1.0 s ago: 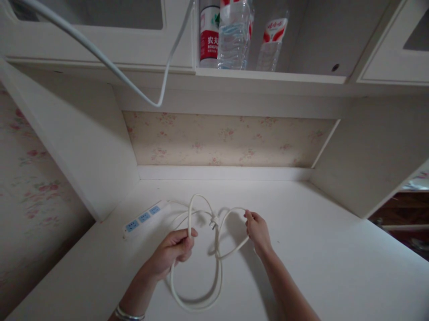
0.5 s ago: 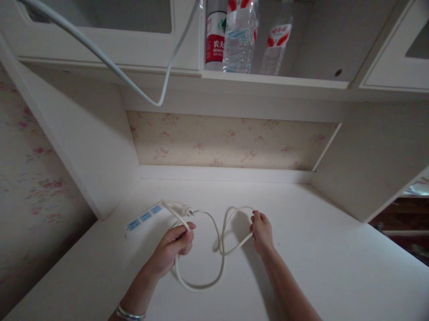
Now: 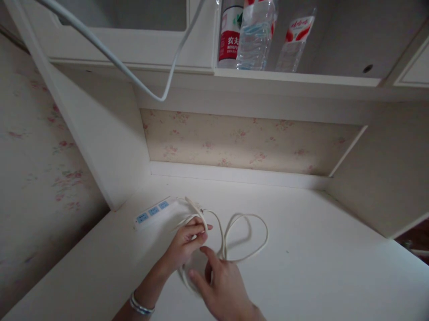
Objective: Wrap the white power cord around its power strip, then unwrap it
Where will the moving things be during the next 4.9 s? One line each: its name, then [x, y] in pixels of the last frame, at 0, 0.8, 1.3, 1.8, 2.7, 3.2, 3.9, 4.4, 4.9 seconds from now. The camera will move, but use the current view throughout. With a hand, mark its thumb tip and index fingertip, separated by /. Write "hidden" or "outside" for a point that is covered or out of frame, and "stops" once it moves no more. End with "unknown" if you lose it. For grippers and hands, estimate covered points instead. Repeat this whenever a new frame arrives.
white power strip with cord: [153, 212] [152, 212] [161, 204] [155, 211] [188, 235] [194, 222] [206, 269] [199, 246] [196, 230]
left hand: [209, 234]/[209, 244] [217, 219]/[224, 221] [163, 199]/[165, 199] [156, 219]/[151, 211] [193, 247]/[197, 229] [192, 230]/[197, 208] [193, 285]/[214, 252] [196, 260]/[206, 220] [189, 240]/[200, 210]
right hand: [196, 270]/[200, 250] [226, 227]/[224, 239] [316, 192]/[316, 196] [308, 216]/[309, 222] [208, 199]/[208, 193] [204, 246]/[207, 239] [218, 229]/[229, 229] [216, 232]/[216, 245] [230, 261]/[237, 261]

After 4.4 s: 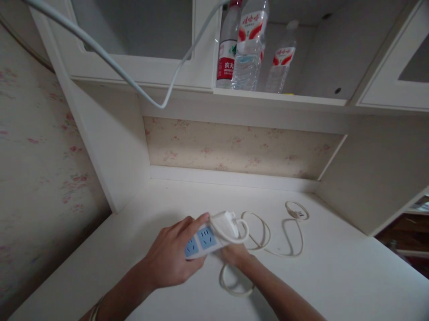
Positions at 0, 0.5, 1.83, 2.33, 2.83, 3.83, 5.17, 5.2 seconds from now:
white power strip with cord: [200, 242] [197, 228] [208, 245] [176, 196] [204, 239] [209, 226] [218, 247] [218, 248]
left hand: [198, 252]/[207, 216] [190, 237]/[200, 210] [207, 264]/[214, 226] [182, 203]/[175, 181] [195, 248]/[212, 226] [209, 236]/[212, 207] [217, 260]/[224, 240] [219, 263]/[226, 243]
right hand: [215, 229]/[215, 242] [227, 255]/[234, 256] [216, 211]/[217, 219] [231, 244]/[230, 249] [238, 216]/[251, 229] unknown

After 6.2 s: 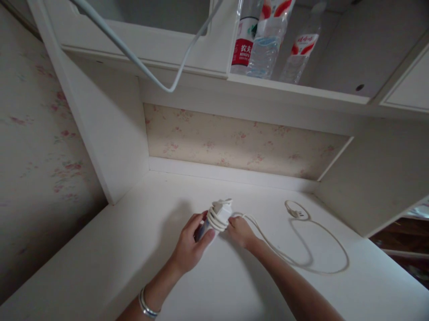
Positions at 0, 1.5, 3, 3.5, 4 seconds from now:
white power strip with cord: [211, 222] [208, 218] [224, 251] [214, 231] [207, 222]
left hand: [213, 229]/[214, 216] [209, 226]/[205, 207] [224, 264]/[230, 241] [215, 239]/[214, 225] [208, 230]/[206, 222]
right hand: [223, 219]/[226, 230] [218, 231]/[223, 235] [208, 204]/[219, 210] [222, 228]/[227, 234] [225, 232]/[233, 238]

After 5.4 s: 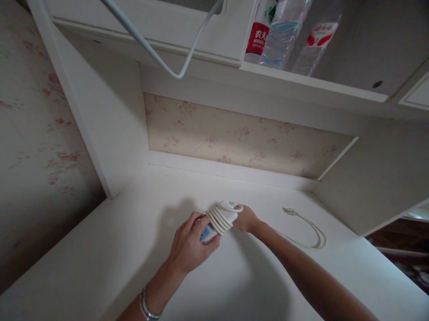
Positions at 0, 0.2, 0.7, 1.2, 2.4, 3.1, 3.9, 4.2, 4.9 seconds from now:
white power strip with cord: [214, 225] [207, 216] [213, 222] [212, 231] [217, 230] [210, 220] [228, 252] [217, 229] [212, 225]
left hand: [214, 235]/[213, 222] [207, 224]/[205, 215] [210, 234]/[213, 221] [213, 241]/[219, 229] [214, 241]/[218, 228] [206, 229]/[207, 221] [225, 266]/[228, 248] [216, 241]/[215, 224] [207, 232]/[209, 226]
right hand: [226, 214]/[230, 218] [231, 224]/[236, 232] [227, 234]/[235, 240] [220, 222]/[228, 226] [232, 225]/[232, 227] [232, 235]/[241, 245] [216, 206]/[222, 217] unknown

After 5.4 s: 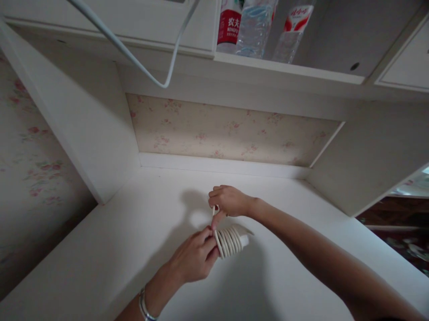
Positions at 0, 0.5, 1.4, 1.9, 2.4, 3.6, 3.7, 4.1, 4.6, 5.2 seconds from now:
white power strip with cord: [223, 243] [227, 253] [206, 216] [214, 219] [223, 222] [221, 221] [222, 221] [221, 222] [220, 221] [227, 215]
left hand: [217, 248]/[219, 248] [219, 267]/[222, 255] [205, 226]/[207, 224] [210, 234]/[215, 231] [228, 246]/[231, 239] [237, 251]/[238, 241] [237, 250]/[238, 242] [236, 249]/[239, 243] [237, 247]/[239, 240] [234, 255]/[244, 246]
right hand: [211, 224]/[217, 211] [217, 228]/[221, 219] [217, 239]/[211, 242] [221, 229]/[219, 236] [234, 215]/[234, 214] [231, 216]/[231, 210] [232, 215]/[233, 210] [234, 212]/[237, 208] [227, 208]/[225, 204] [225, 211]/[231, 199]

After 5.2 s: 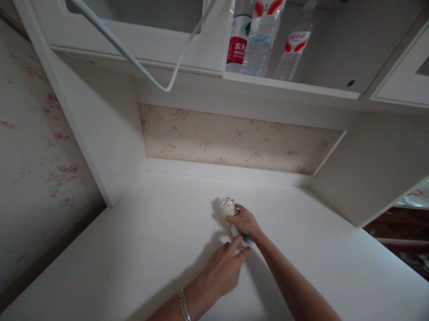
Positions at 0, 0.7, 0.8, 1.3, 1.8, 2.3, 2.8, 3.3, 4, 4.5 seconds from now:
white power strip with cord: [232, 220] [279, 202] [278, 202] [282, 203] stops
left hand: [239, 261]/[249, 252] [242, 263]/[243, 264] [242, 264]/[243, 264] [240, 259]/[240, 265] [212, 216]/[215, 226] [216, 217]/[217, 230] stops
right hand: [229, 216]/[235, 205] [272, 196]/[280, 195] [271, 196]/[280, 194] [262, 206]/[265, 209] [213, 217]/[207, 231] [216, 220]/[211, 233] stops

